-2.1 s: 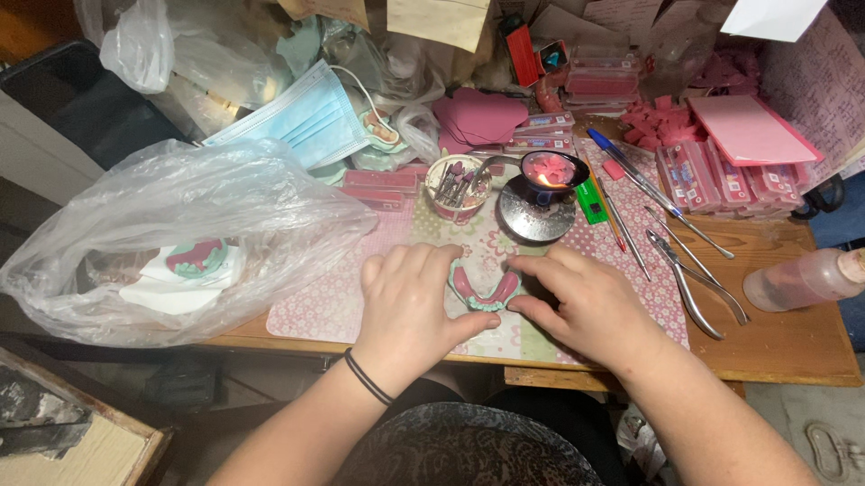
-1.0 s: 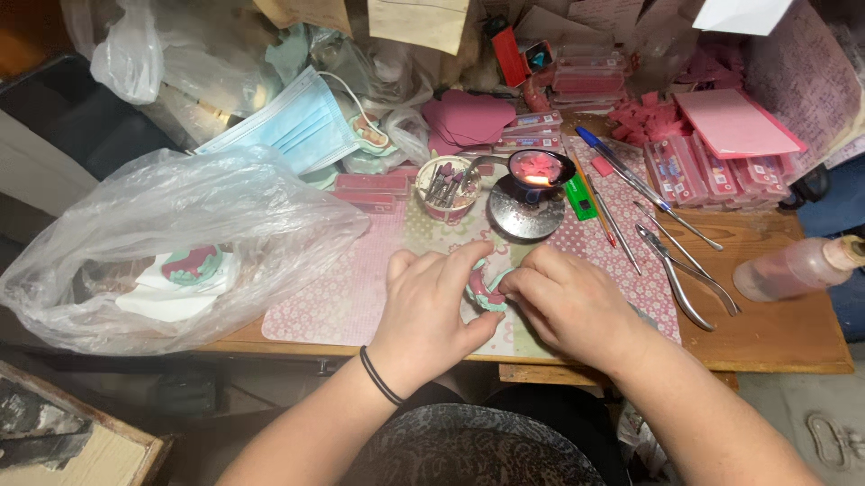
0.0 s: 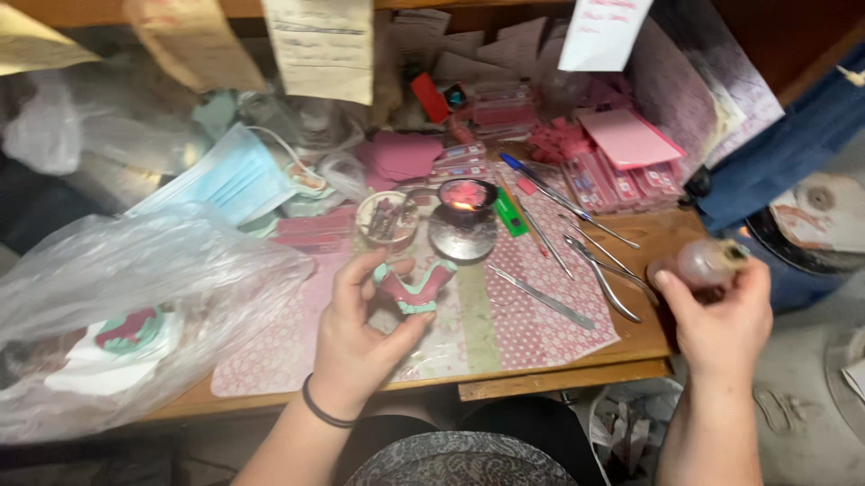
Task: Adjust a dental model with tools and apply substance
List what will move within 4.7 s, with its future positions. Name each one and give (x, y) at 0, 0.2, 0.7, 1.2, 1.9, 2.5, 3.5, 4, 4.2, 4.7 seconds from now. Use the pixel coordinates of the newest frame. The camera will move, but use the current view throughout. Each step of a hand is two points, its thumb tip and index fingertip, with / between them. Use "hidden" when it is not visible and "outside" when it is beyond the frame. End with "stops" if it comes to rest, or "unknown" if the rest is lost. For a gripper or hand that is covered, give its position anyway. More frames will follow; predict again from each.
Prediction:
green dental model with pink wax: (415, 289) (404, 284) (402, 286) (406, 285) (413, 308) (444, 309) (444, 309) (433, 313) (428, 315) (417, 318)
plastic torch bottle with pink liquid: (703, 266) (587, 295) (478, 314) (464, 323) (681, 258) (694, 253) stops
small bent metal wire: hidden hidden hidden hidden hidden hidden hidden (490, 312) (451, 312) (426, 313)
left hand: (429, 320)/(384, 258) (421, 310)/(366, 254) (419, 311)/(365, 260) (423, 306)/(375, 262) (428, 339)/(392, 280) (474, 338)/(437, 283) (476, 290)/(478, 290) (481, 307)/(473, 305) (441, 304)/(437, 303) (432, 344)/(408, 277)
right hand: (661, 272)/(717, 259) (552, 325)/(600, 285) (457, 345)/(486, 293) (443, 354)/(467, 302) (642, 271)/(691, 248) (554, 327)/(543, 308) (514, 332)/(516, 306) (506, 311)/(502, 309) (463, 309)/(464, 310) (438, 310)/(429, 307)

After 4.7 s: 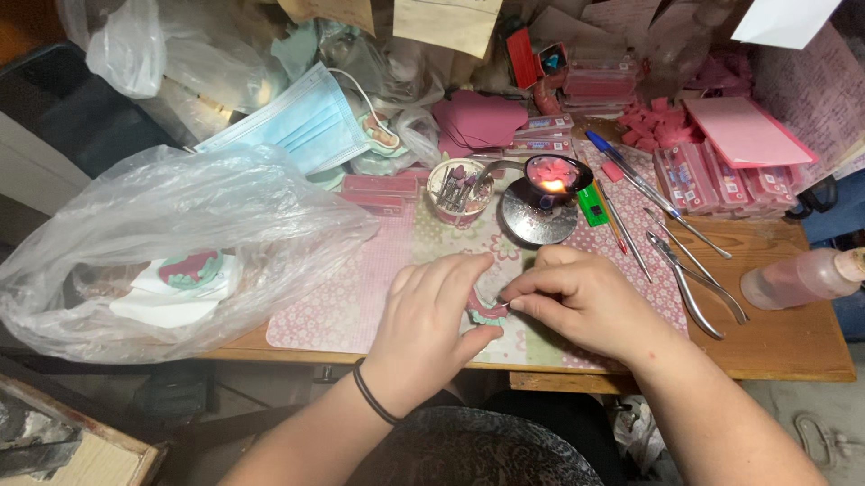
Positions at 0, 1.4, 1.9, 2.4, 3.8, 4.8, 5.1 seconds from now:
green dental model with pink wax: (487, 308) (489, 310) (505, 295) (503, 295) (494, 298) stops
round metal alcohol burner: (538, 216) (538, 216) (538, 216) (538, 216) (538, 216) (537, 245) (533, 247)
flat metal scalpel: (648, 308) (648, 308) (648, 308) (648, 308) hidden hidden (607, 278)
left hand: (498, 338)/(487, 265) (501, 330)/(481, 309) (497, 325)/(479, 312) (501, 319)/(478, 314) (496, 339)/(490, 274) (486, 251)/(501, 124) (491, 242)/(477, 148)
right hand: (512, 303)/(501, 298) (511, 311)/(503, 308) (514, 312)/(497, 302) (517, 315)/(505, 310) (558, 271)/(553, 260) (549, 300)/(560, 216) (621, 284)/(623, 278)

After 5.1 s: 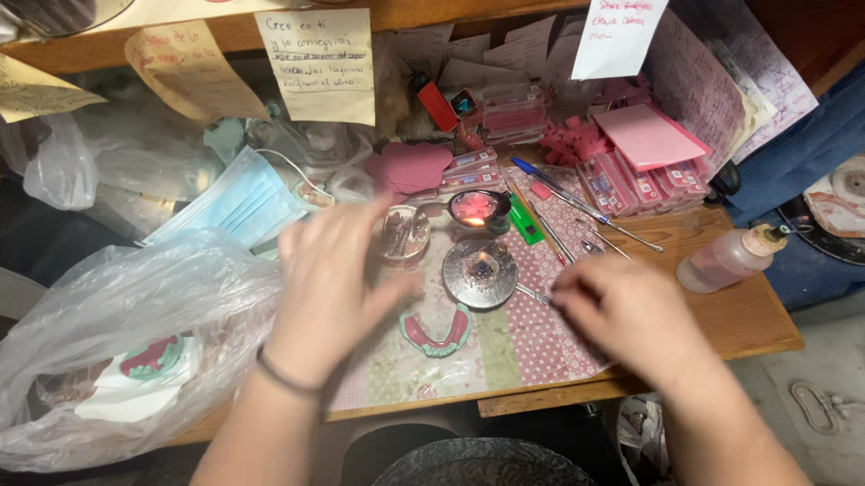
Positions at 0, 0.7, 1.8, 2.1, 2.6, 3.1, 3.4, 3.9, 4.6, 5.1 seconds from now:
thin metal wax carver: (610, 243) (605, 239) (636, 240) (569, 303) (563, 297) stops
flat metal scalpel: (538, 296) (555, 325) stops
left hand: (423, 283)/(392, 202) (451, 379)/(437, 293) (453, 383)/(435, 303) (446, 376)/(438, 304) stops
right hand: (558, 297)/(561, 290) (647, 274)/(649, 269) (633, 284)/(610, 232) (537, 292)/(525, 268) (552, 291)/(537, 279) (547, 295)/(532, 282) (554, 287)/(532, 280) stops

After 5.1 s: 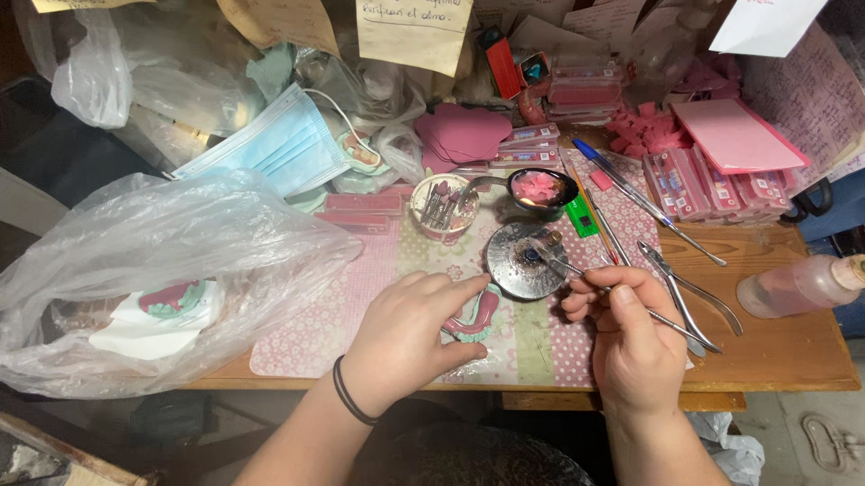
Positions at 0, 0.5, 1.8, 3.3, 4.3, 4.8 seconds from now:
thin metal wax carver: (620, 297) (561, 384) (617, 355) (570, 400) (546, 402) (548, 403)
left hand: (484, 356)/(487, 281) (484, 352)/(485, 280) (483, 351)/(484, 279) (471, 352)/(439, 269) stops
right hand: (619, 287)/(595, 278) (548, 373)/(521, 350) (596, 337)/(565, 322) (548, 377)/(521, 361) (528, 387)/(502, 379) (527, 387)/(501, 384)

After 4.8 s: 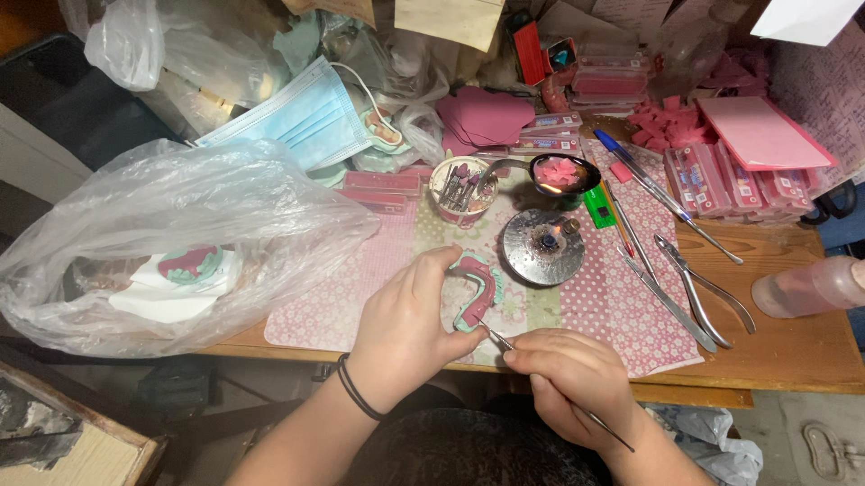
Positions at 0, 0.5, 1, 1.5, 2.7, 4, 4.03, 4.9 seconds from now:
green dental model with pink wax: (476, 290) (478, 290) (478, 293) (480, 291) (453, 289) (494, 232) (493, 234) (485, 246)
thin metal wax carver: (557, 386) (655, 380) hidden hidden hidden (691, 252) stops
double-ended metal wax spatula: (635, 240) (635, 240) (635, 240) (635, 240) (638, 232) (636, 259) (636, 260) (628, 261)
steel pliers: (699, 283) (699, 283) (683, 253) (668, 223) (653, 203) stops
left hand: (480, 335)/(455, 256) (479, 336)/(455, 257) (479, 336)/(456, 257) (481, 337)/(459, 253) (479, 338)/(440, 233) (502, 303)/(511, 177) (500, 304)/(509, 179) (485, 321)/(500, 204)
right hand: (537, 369)/(511, 366) (624, 381)/(603, 358) (671, 240)/(682, 235) (712, 253)/(685, 240) (661, 265)/(658, 241) (627, 261)/(615, 246) (627, 261)/(615, 247) (644, 255)/(613, 253)

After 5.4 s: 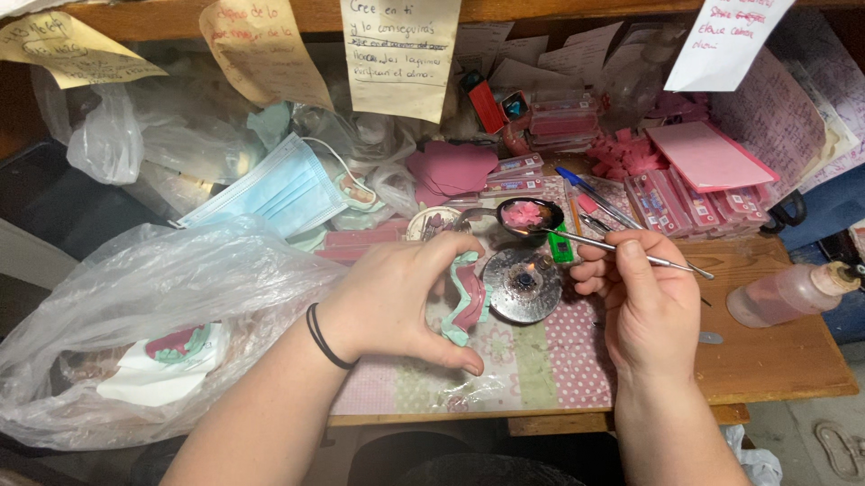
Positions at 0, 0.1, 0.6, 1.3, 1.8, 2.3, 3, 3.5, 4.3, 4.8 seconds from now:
double-ended metal wax spatula: (624, 251) (624, 251) (588, 306) (596, 313) (616, 255) (567, 324) (574, 326) (578, 325) (620, 252) (592, 309)
left hand: (475, 372)/(478, 255) (473, 373)/(479, 254) (475, 370)/(476, 252) (475, 368)/(476, 254) (474, 370)/(476, 257) (476, 370)/(475, 253) (475, 367)/(473, 253) (473, 365)/(476, 251) (460, 330)/(489, 238) (455, 340)/(493, 250)
right hand: (627, 240)/(612, 241) (625, 239)/(612, 241) (605, 305)/(590, 302) (598, 314)/(585, 307) (622, 246)/(603, 246) (574, 331)/(557, 318) (581, 334)/(567, 322) (582, 330)/(569, 321) (624, 240)/(605, 241) (609, 315)/(587, 301)

